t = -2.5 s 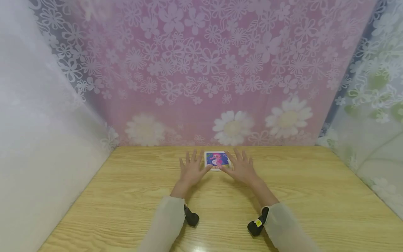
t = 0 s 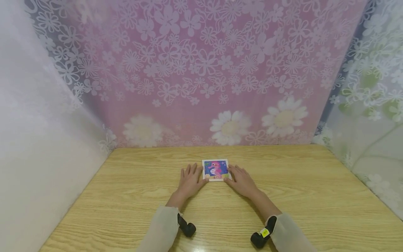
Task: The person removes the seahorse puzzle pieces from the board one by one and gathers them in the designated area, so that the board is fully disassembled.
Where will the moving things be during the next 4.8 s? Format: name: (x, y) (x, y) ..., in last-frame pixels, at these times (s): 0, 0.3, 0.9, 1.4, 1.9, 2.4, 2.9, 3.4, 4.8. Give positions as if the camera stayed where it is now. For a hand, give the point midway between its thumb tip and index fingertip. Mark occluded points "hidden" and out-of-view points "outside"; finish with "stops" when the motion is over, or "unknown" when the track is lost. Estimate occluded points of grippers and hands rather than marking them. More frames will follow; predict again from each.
white-framed seahorse puzzle board: (216, 170) (216, 171) (216, 174) (216, 177) (217, 180) (217, 182) (217, 185) (217, 188) (217, 196)
right hand: (230, 173) (229, 173) (230, 177) (230, 180) (231, 183) (231, 186) (232, 189) (232, 192) (232, 201)

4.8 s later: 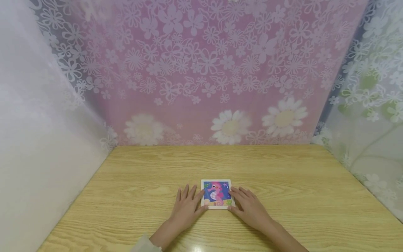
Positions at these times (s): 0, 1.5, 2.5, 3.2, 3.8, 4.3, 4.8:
white-framed seahorse puzzle board: (217, 194) (218, 202) stops
left hand: (210, 198) (210, 207) stops
right hand: (232, 199) (234, 208) (216, 191) (209, 190) stops

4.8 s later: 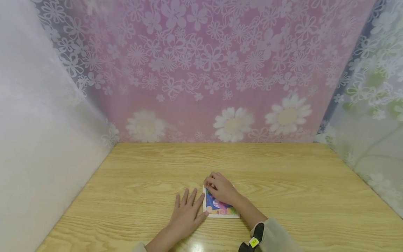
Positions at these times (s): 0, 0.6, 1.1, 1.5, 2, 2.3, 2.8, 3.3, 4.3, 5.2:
blue and green puzzle piece: hidden hidden hidden hidden (210, 190) (211, 190) (210, 190) (210, 190) (215, 184) (242, 183)
right hand: (210, 186) (210, 187) (210, 187) (210, 186) (213, 185) (214, 187) (214, 188) (214, 186) (218, 180) (244, 178)

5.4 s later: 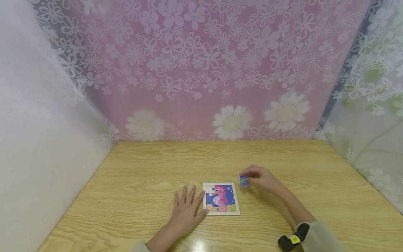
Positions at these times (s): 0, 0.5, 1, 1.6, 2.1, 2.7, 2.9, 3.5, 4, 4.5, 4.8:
blue and green puzzle piece: (244, 181) (248, 183) (250, 186) stops
right hand: (247, 176) (251, 178) (252, 181) (252, 182) (252, 183) (253, 183) (252, 183) (253, 183) (252, 179) (236, 179) (225, 182)

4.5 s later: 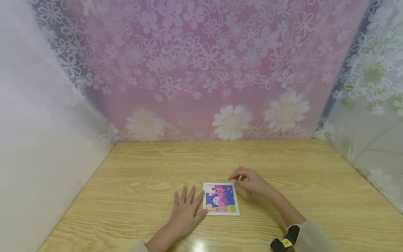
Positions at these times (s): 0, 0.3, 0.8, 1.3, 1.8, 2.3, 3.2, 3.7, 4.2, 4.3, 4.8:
right hand: (235, 179) (224, 182) (218, 185) (220, 188) (220, 187) (224, 188) (222, 183) stops

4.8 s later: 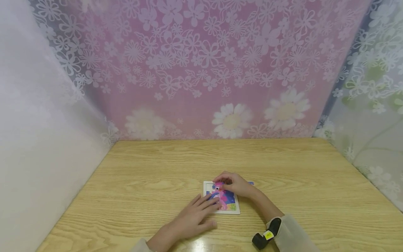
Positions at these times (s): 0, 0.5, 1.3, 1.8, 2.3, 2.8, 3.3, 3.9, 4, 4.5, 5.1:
pink seahorse head puzzle piece: (219, 186) (219, 186) (219, 185) (219, 185) (219, 184) (225, 181) (241, 178) (256, 181) (258, 181) (265, 183) (269, 184)
right hand: (221, 183) (221, 183) (221, 181) (221, 181) (221, 180) (226, 177) (242, 175) (258, 177) (260, 177) (266, 178) (270, 179)

